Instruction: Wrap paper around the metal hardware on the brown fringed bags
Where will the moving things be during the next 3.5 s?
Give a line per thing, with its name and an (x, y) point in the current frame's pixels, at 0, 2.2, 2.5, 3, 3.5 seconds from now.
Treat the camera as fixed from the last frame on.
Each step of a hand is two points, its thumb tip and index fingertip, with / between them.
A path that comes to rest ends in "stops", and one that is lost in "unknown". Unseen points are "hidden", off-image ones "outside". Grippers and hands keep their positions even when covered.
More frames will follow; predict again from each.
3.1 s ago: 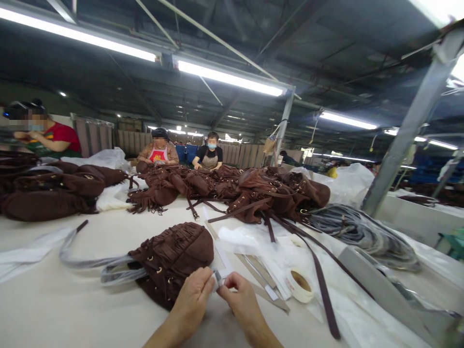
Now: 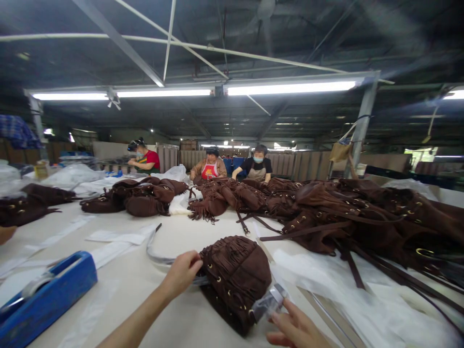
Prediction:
brown fringed bag: (236, 278) (215, 265) (215, 264) (213, 247) (215, 241)
long bag strap in translucent sleeve: (156, 257) hidden (147, 280) (157, 289) (202, 296)
right hand: (271, 306)/(274, 295) (233, 299)/(224, 296) (233, 306)/(225, 302) (219, 261)/(216, 260) (199, 296)/(198, 303)

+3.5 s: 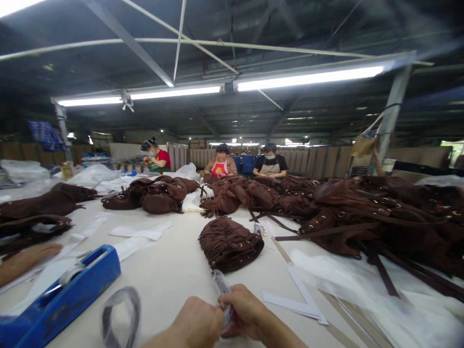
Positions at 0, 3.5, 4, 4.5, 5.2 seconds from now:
long bag strap in translucent sleeve: (221, 295) outside (254, 325) outside outside
left hand: (211, 335)/(215, 332) outside outside outside outside
right hand: (217, 295)/(217, 301) outside outside outside outside

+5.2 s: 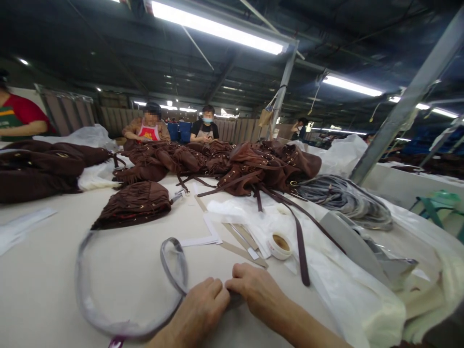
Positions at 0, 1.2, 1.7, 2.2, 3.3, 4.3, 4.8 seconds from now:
long bag strap in translucent sleeve: (178, 295) hidden hidden (189, 282) (195, 277) (201, 275) (204, 269)

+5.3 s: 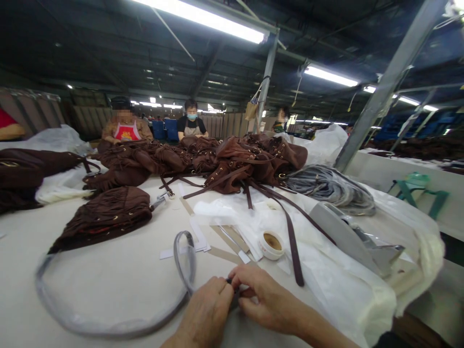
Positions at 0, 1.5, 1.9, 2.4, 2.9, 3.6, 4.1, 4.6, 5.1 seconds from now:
long bag strap in translucent sleeve: (188, 290) (203, 282) (200, 283) (198, 279) (215, 289) (230, 299) (231, 293) (226, 284) (231, 274)
left hand: (223, 305)/(234, 302) (222, 293)/(226, 298) (223, 294)/(231, 296) (226, 302)/(228, 303) (225, 302)/(233, 303) (230, 303)/(233, 308) (230, 301)/(234, 296) (246, 305)/(248, 308) (178, 323)/(199, 297)
right hand: (249, 301)/(232, 297) (243, 299)/(241, 308) (240, 284)/(233, 288) (240, 307)/(229, 300) (246, 312)/(222, 274) (251, 311)/(225, 277) (249, 303)/(227, 271) (255, 308)/(237, 259) (276, 314)/(249, 260)

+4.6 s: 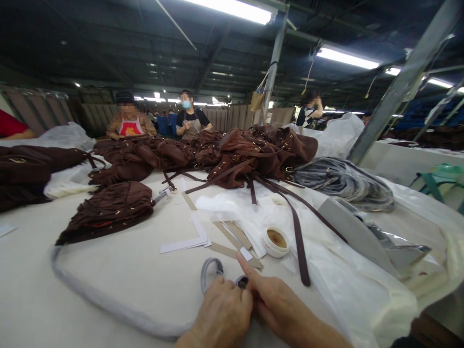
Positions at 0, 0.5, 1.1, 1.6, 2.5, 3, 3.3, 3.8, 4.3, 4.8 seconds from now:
long bag strap in translucent sleeve: (225, 282) (230, 273) (245, 315) (250, 304) (214, 275) (205, 251) (200, 238) (192, 216) (193, 229) (196, 229)
left hand: (246, 304)/(247, 307) (174, 321)/(196, 295) (152, 326)/(194, 291) (238, 302)/(256, 289) (206, 268)/(216, 265) (201, 237)/(206, 230) unknown
right hand: (255, 308)/(237, 257) (277, 318)/(249, 258) outside/(241, 294) (266, 305)/(249, 261) (223, 269)/(214, 254) (207, 230)/(198, 225) unknown

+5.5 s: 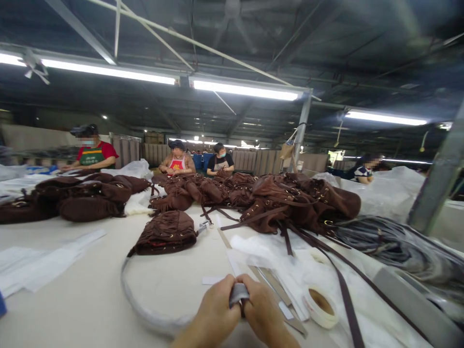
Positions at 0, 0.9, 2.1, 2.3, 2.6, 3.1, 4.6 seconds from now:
brown fringed bag: (167, 233) (167, 233) (170, 240) (172, 242) (173, 241) (171, 243) (172, 245)
long bag strap in translucent sleeve: (239, 295) (208, 281) (200, 297) (249, 280) (208, 291) (244, 287) (231, 283)
left hand: (236, 310)/(242, 298) (240, 286)/(248, 282) (245, 287)/(250, 281) (240, 286)/(244, 277) (240, 290)/(247, 281) (240, 292)/(245, 287) (224, 287)/(228, 282)
right hand: (247, 297)/(234, 292) (250, 280)/(245, 261) unknown

